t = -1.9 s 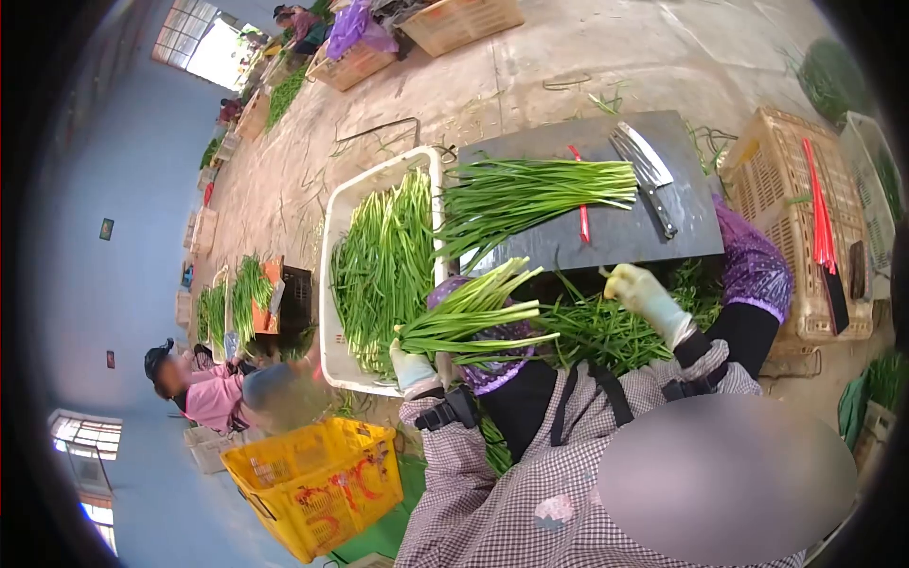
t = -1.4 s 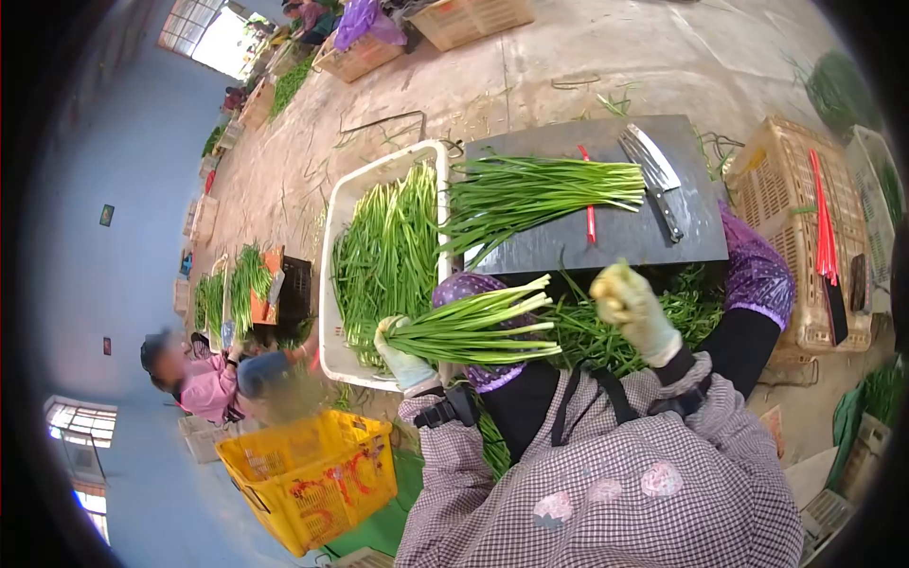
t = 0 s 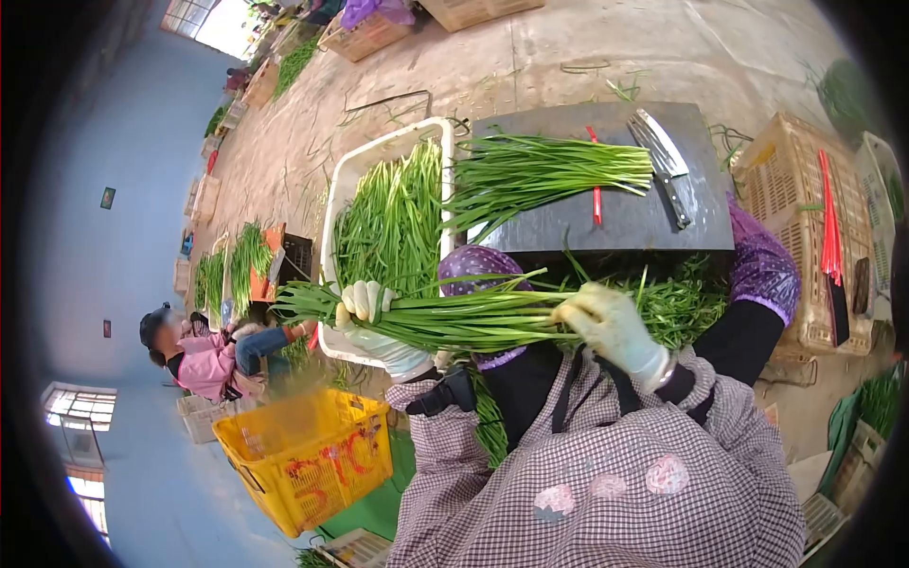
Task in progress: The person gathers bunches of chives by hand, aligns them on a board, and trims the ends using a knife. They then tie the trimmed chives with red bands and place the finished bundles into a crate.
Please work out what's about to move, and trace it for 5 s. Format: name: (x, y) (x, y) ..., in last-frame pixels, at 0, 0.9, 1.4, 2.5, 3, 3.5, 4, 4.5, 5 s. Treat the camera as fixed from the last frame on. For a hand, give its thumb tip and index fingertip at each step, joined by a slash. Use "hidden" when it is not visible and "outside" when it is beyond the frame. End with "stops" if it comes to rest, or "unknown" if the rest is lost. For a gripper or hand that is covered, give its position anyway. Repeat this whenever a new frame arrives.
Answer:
small bunch of chives: (447, 319) (453, 321) (450, 334) (460, 326) (496, 263) (532, 237) (675, 256) (508, 228) (489, 227)
left hand: (342, 304)/(355, 319) (357, 317)/(366, 329) (349, 317)/(359, 328) (370, 304)/(375, 312) (397, 193)/(407, 200) (425, 178)/(446, 168) (572, 265)/(601, 286) (561, 239)/(571, 209) (515, 224)/(522, 198)
right hand: (565, 309)/(564, 308) (619, 323)/(622, 309) (516, 281)/(518, 277) (644, 307)/(648, 303) (589, 251)/(546, 291) (634, 310)/(626, 296) (761, 282)/(751, 247) (630, 302)/(617, 241) (772, 255)/(760, 257)

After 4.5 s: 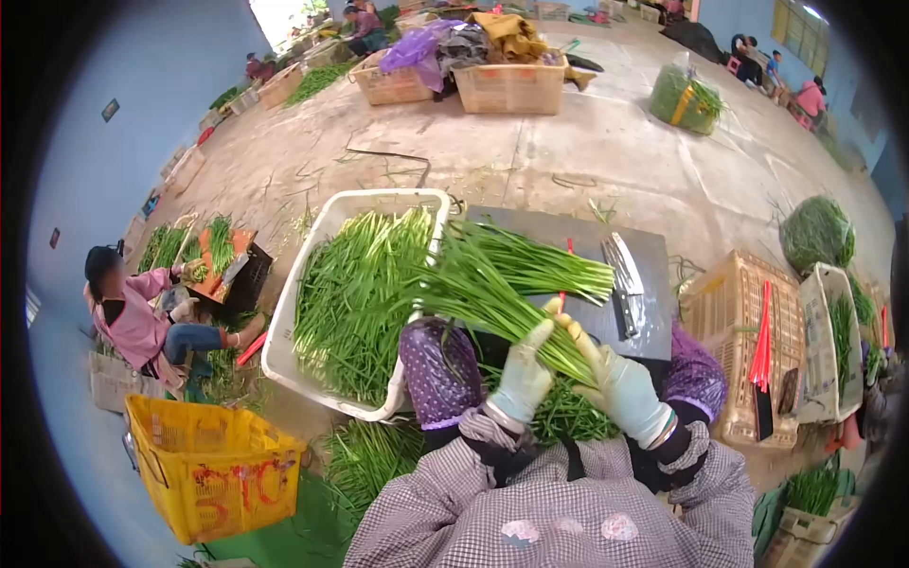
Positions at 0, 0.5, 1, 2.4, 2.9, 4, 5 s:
small bunch of chives: (500, 305) (477, 303) (459, 300) (482, 296) (492, 296) (486, 293) (624, 291)
single long chive leaf: hidden (627, 336) (664, 347) hidden hidden hidden hidden
left hand: (544, 323)/(554, 303) (503, 304)/(511, 285) (467, 293)/(478, 270) (521, 308)/(523, 291) (527, 312)/(532, 292) (521, 315)/(534, 295) (605, 305)/(598, 278)
right hand: (584, 384)/(585, 333) (705, 355)/(694, 357) (783, 371)/(773, 361) (577, 308)/(561, 304) (574, 317)/(577, 312) (544, 328)/(549, 325) (587, 300)/(591, 275)

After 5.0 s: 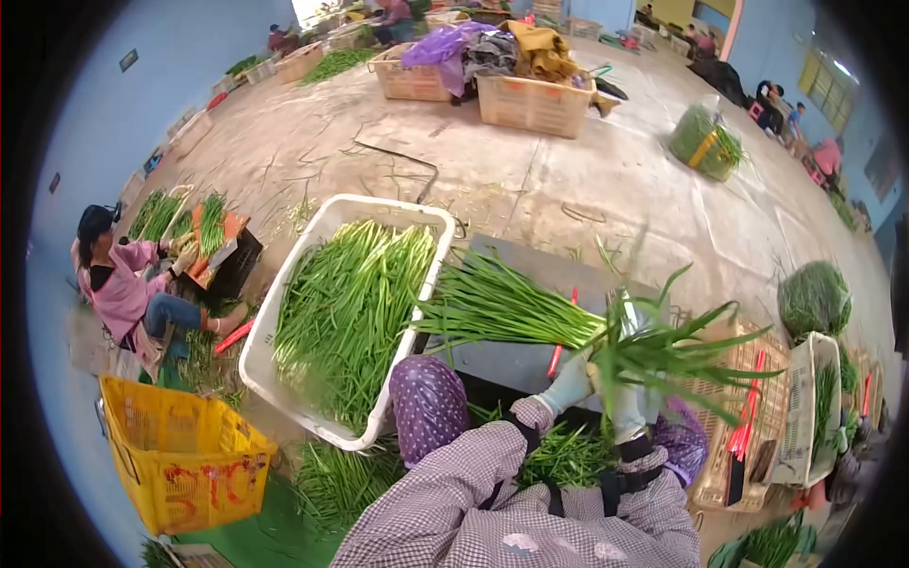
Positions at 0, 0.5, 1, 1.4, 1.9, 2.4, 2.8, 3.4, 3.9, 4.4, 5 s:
small bunch of chives: (625, 358) (513, 313) (503, 306) hidden hidden hidden hidden hidden hidden hidden hidden
left hand: (604, 372)/(601, 343) (535, 313)/(541, 305) (287, 428)/(288, 410) (305, 485)/(308, 474) (445, 312)/(456, 306) (555, 314)/(563, 308) (552, 321)/(560, 316) (561, 321)/(571, 294) (561, 321)/(568, 293) (337, 363)/(339, 351) (334, 478)/(326, 485)
right hand: (589, 370)/(598, 346) (584, 344)/(582, 311) (595, 329)/(592, 304) (556, 279)/(556, 275) (549, 293)/(555, 288) (567, 289)/(572, 285) (560, 291)/(567, 285) (633, 280)/(627, 280) (647, 392)/(638, 396) (531, 366)/(519, 368) (375, 510)/(381, 505)

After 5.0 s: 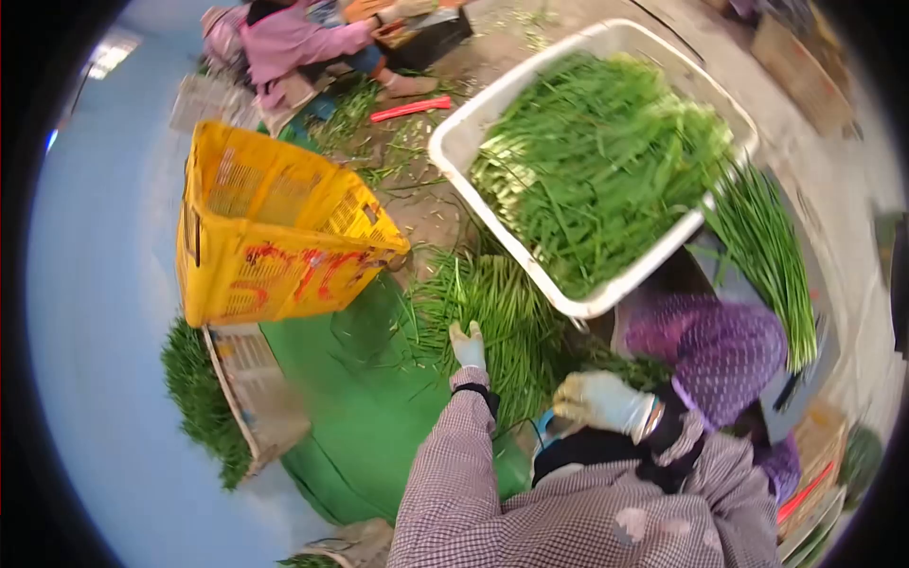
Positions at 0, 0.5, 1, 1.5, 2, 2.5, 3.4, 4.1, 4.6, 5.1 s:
large bunch of chives: hidden hidden hidden (488, 306) (506, 320) (512, 337) (525, 347) (516, 365) (654, 552) (830, 414)
left hand: (476, 319)/(456, 320) (528, 284)/(487, 276) (543, 291)/(495, 280) (496, 305)/(477, 289) (530, 344)/(486, 302) (516, 337)/(509, 306) (488, 309)/(480, 299) (411, 344)/(406, 335) (582, 547)/(671, 547) (845, 416)/(854, 383)
right hand: (560, 411)/(564, 403) (556, 377)/(560, 368) (549, 374)/(554, 364) (529, 373)/(539, 364) (497, 328)/(520, 288) (508, 330)/(520, 302) (521, 327)/(518, 315) (539, 313)/(543, 297) outside outside/(782, 557)

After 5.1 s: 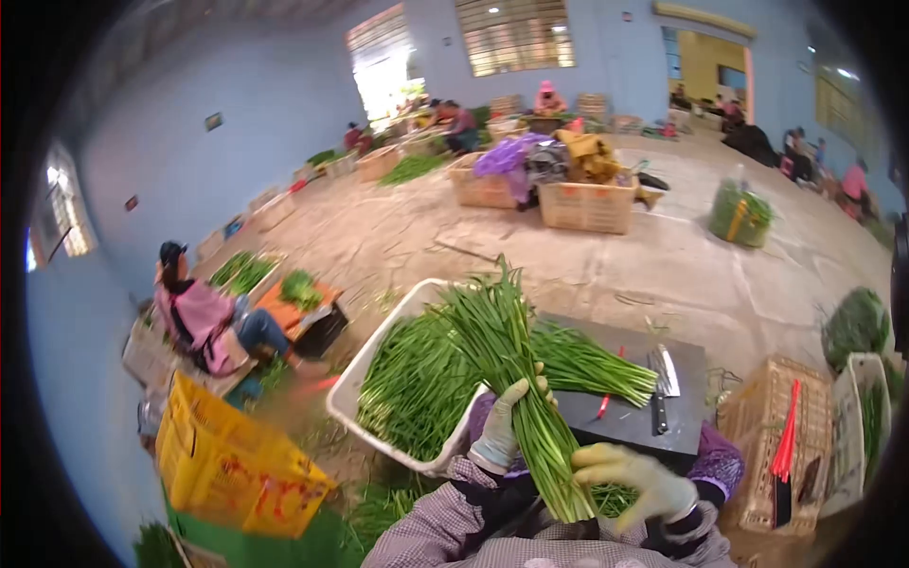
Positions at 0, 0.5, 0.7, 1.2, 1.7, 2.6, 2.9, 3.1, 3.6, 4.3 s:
large bunch of chives: (523, 390) (697, 299) (724, 239) (719, 281) (721, 292) (713, 297) (717, 292) (625, 361) (561, 425) (498, 443)
left hand: (525, 381)/(540, 365) (700, 344)/(697, 334) (720, 297)/(720, 290) (724, 307)/(721, 289) (668, 304)/(667, 289) (445, 316)/(448, 306) (644, 364)/(642, 293) (648, 396)/(657, 362) (536, 369)/(539, 368) (404, 404)/(403, 374)
right hand: (601, 506)/(587, 469) (696, 308)/(689, 287) (720, 265)/(720, 237) (712, 296)/(716, 273) (721, 255)/(722, 242) (718, 256)/(719, 242) (714, 281)/(711, 264) (661, 349)/(664, 320) (579, 476)/(590, 412) (575, 460)/(567, 445)

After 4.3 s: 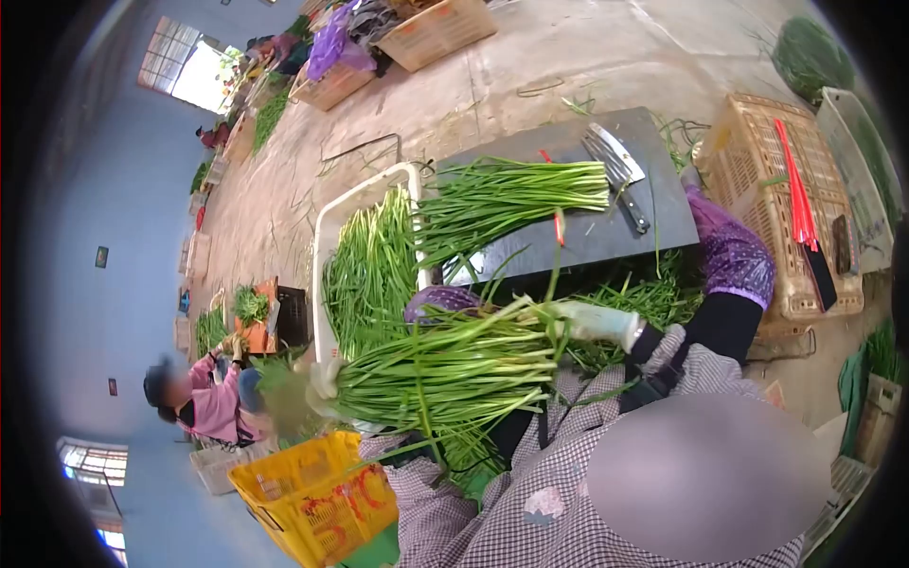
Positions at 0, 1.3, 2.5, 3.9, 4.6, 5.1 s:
left hand: (320, 403)/(297, 378) (333, 388)/(325, 371) (328, 388)/(319, 366) (350, 391)/(339, 372) (350, 389)/(338, 371) (343, 387)/(332, 365)
right hand: (543, 337)/(529, 315) (553, 313)/(550, 293) (503, 341)/(504, 325) (571, 287)/(561, 283) (600, 267)/(583, 284) (527, 309)/(530, 303)

